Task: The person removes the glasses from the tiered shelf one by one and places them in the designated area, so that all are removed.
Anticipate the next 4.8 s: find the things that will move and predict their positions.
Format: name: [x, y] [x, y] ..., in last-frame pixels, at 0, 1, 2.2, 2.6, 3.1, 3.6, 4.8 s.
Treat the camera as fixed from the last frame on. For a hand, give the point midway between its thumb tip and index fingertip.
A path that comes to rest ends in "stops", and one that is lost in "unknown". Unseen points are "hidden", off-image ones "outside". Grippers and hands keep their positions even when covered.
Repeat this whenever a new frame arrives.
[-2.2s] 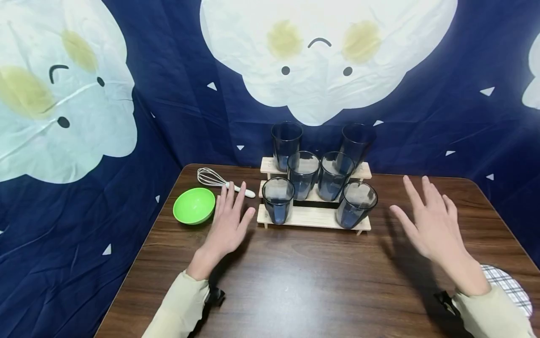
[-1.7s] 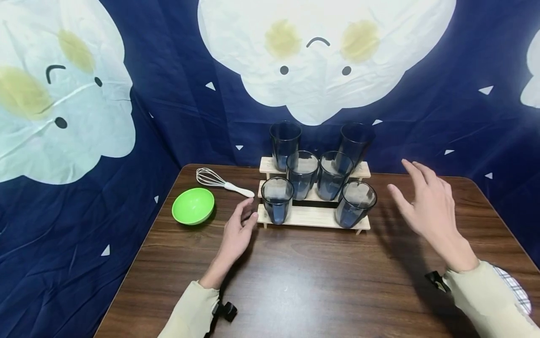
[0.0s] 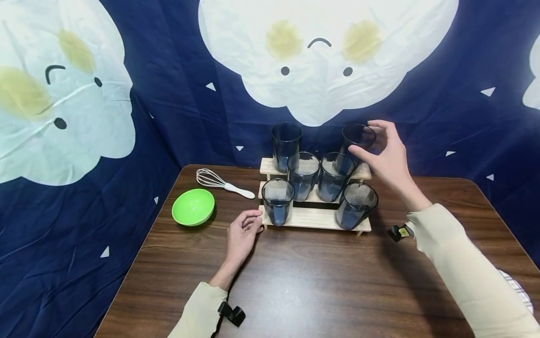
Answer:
dark blue drinking glass: [354, 147] [356, 146] [391, 153] [397, 162] [395, 173] [390, 180] [389, 181]
right hand: [353, 134] [349, 133] [393, 136] [397, 145] [394, 160] [389, 168] [391, 167]

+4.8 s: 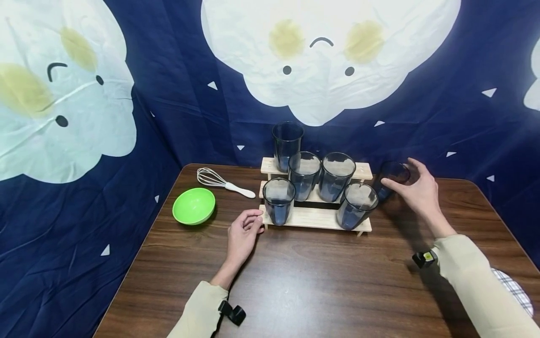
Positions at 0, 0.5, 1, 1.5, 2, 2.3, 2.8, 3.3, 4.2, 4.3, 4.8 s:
dark blue drinking glass: [336, 177] [336, 177] [336, 177] [336, 177] [336, 177] [336, 177] [336, 177] [336, 177] [339, 172] [339, 170] [344, 159]
right hand: [392, 168] [395, 156] [382, 150] [357, 152] [336, 158] [330, 166] [330, 168] [330, 169] [333, 162] [334, 160] [339, 146]

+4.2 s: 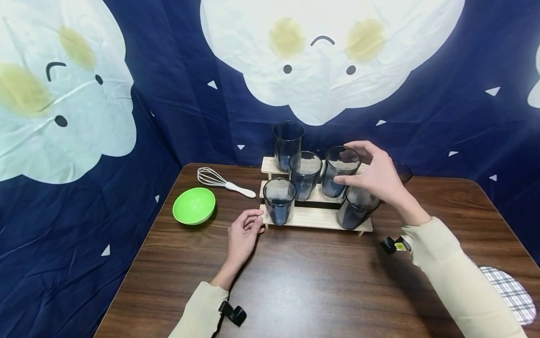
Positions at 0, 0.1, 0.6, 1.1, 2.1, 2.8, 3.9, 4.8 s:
dark blue drinking glass: [340, 172] [340, 170] [345, 158] [354, 150] [389, 146] [411, 154] [443, 164] [435, 177]
right hand: [333, 162] [335, 160] [340, 145] [350, 136] [388, 130] [413, 139] [446, 152] [436, 167]

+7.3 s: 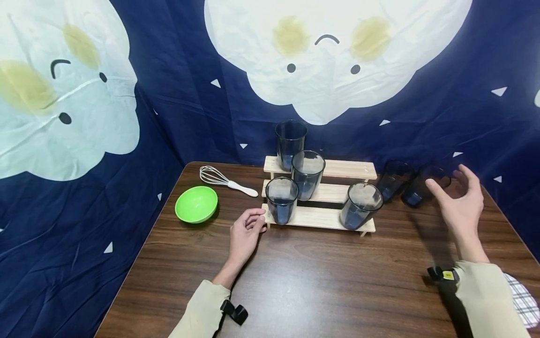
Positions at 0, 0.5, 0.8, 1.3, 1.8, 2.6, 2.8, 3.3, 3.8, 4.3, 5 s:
dark blue drinking glass: [361, 206] [361, 206] [361, 206] [361, 206] [361, 206] [361, 206] [362, 206] [369, 205] [392, 200] [414, 198] [442, 198]
right hand: [441, 172] [435, 170] [418, 173] [391, 183] [366, 196] [356, 199] [357, 199] [366, 199] [391, 193] [415, 190] [446, 188]

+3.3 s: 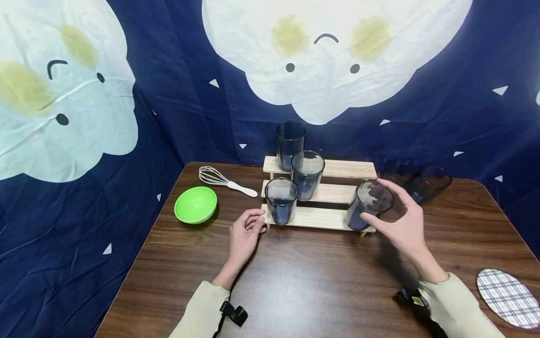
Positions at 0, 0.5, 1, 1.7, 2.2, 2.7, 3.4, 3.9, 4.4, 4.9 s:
dark blue drinking glass: [369, 205] [392, 200] [414, 198] [443, 198] [466, 198] [473, 198] [469, 199] [462, 198] stops
right hand: [366, 199] [391, 193] [415, 190] [446, 188] [471, 187] [479, 187] [473, 187] [467, 186] [464, 184] [462, 182]

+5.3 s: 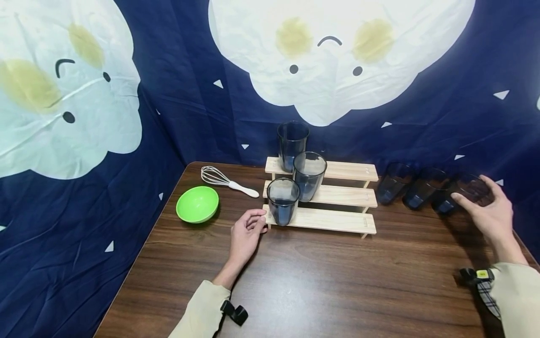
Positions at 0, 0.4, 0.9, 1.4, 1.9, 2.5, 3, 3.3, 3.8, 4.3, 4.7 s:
right hand: [463, 184] [465, 185] [473, 180] [476, 175] [463, 166] [431, 162] [410, 158] [389, 158] [355, 157] [331, 154] [319, 146]

